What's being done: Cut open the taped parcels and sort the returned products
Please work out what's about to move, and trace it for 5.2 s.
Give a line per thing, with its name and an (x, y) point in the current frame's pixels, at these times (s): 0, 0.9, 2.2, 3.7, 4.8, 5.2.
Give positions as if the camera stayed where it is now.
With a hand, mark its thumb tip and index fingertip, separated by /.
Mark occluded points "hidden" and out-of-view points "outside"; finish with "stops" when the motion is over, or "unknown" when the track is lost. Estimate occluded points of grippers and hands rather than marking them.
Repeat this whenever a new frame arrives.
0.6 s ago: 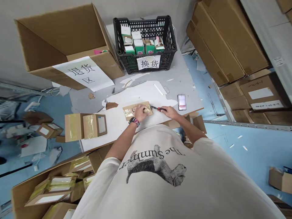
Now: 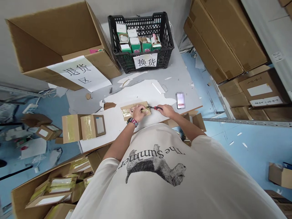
left hand: (146, 112)/(146, 110) (148, 111)/(148, 111) (146, 110)/(147, 111) (140, 109)/(142, 102) (141, 108)/(142, 102) (144, 109)/(143, 102)
right hand: (158, 109)/(157, 108) (158, 111)/(157, 112) (158, 115)/(158, 116) (157, 113)/(154, 109) stops

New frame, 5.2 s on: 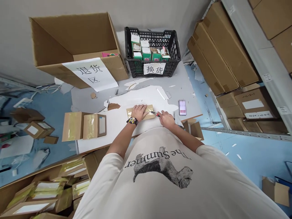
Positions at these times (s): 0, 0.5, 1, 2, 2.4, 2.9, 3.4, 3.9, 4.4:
red and black utility knife: (157, 114) (157, 113) (155, 111) (147, 110) (120, 119) (121, 127) (105, 125) (106, 128) (123, 122)
left hand: (148, 112)/(147, 106) (149, 110)/(148, 105) (148, 109)/(147, 105) (149, 115)/(148, 111) (121, 121)/(122, 118) (121, 128)/(122, 125) (104, 127)/(106, 126) (106, 127)/(109, 128) (123, 124)/(125, 122)
right hand: (160, 118)/(157, 113) (159, 117)/(157, 112) (157, 114)/(155, 109) (144, 110)/(147, 108) (140, 119)/(138, 116) (137, 121)/(137, 116) (136, 122)/(136, 115) (136, 122)/(136, 115) (136, 120)/(136, 115)

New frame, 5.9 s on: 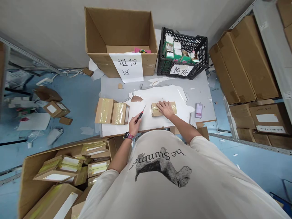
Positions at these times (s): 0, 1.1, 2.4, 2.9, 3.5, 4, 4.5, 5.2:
red and black utility knife: hidden (146, 115) (138, 110) stops
right hand: (158, 110)/(156, 104) (158, 109)/(154, 105) (166, 115)/(160, 104) (169, 116)/(166, 104) (170, 115)/(167, 103) (165, 117)/(161, 108) (167, 105)/(167, 106) (169, 112)/(168, 103)

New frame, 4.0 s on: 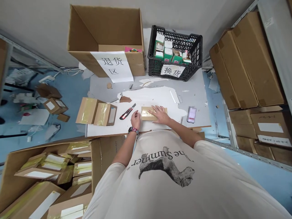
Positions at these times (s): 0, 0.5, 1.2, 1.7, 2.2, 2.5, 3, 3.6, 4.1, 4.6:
left hand: (141, 113)/(139, 110) (147, 115)/(146, 111) (151, 126)/(153, 123) (151, 126)/(153, 121) (148, 123)/(144, 112) (149, 125)/(147, 109) (146, 120)/(148, 107) (150, 116)/(152, 109) (151, 120)/(155, 113) (159, 118)/(159, 113)
right hand: (153, 120)/(148, 111) (155, 108)/(156, 108) (158, 115)/(158, 105) (163, 117)/(162, 105) (167, 117)/(166, 110) (161, 125)/(162, 108) (161, 120)/(158, 107) (162, 123)/(160, 106) (161, 123)/(161, 111) (161, 122)/(161, 108)

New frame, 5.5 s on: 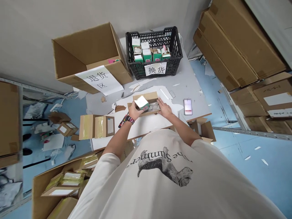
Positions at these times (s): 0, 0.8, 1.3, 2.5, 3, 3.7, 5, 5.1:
small taped cardboard parcel: (147, 105) (145, 103) (141, 107) stops
green and white product box: hidden (142, 111) (151, 121) (150, 122) (150, 125) (151, 124) (140, 132) (140, 132)
light blue bottle: hidden hidden hidden hidden (147, 122) (147, 122) (130, 118) (132, 121)
right hand: (158, 112)/(156, 100) (159, 111)/(157, 100) (155, 118)/(151, 112) (150, 125)/(149, 121) (150, 123)/(149, 122) (147, 124)/(149, 119) (141, 113)/(142, 95) (142, 110)/(141, 93)

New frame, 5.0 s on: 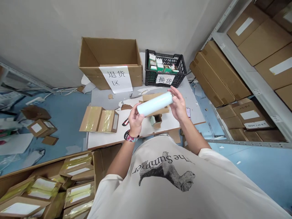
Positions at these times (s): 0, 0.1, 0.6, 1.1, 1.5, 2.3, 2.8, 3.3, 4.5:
light blue bottle: (155, 104) (159, 105) (161, 107) (155, 106) (156, 105) (164, 114) (162, 115) (160, 115) (159, 120)
left hand: (143, 114)/(141, 105) (149, 119)/(143, 107) (154, 124)/(147, 111) (142, 114)/(144, 109) (150, 119)/(140, 105) (153, 124)/(156, 120) (154, 123)/(154, 118) (155, 123)/(156, 114) (157, 127)/(156, 120)
right hand: (173, 96)/(168, 87) (175, 93)/(168, 85) (174, 96)/(168, 84) (165, 105)/(165, 86) (169, 104)/(168, 90) (168, 113)/(170, 105) (167, 117)/(164, 108) (164, 118)/(160, 108) (164, 122)/(157, 117)

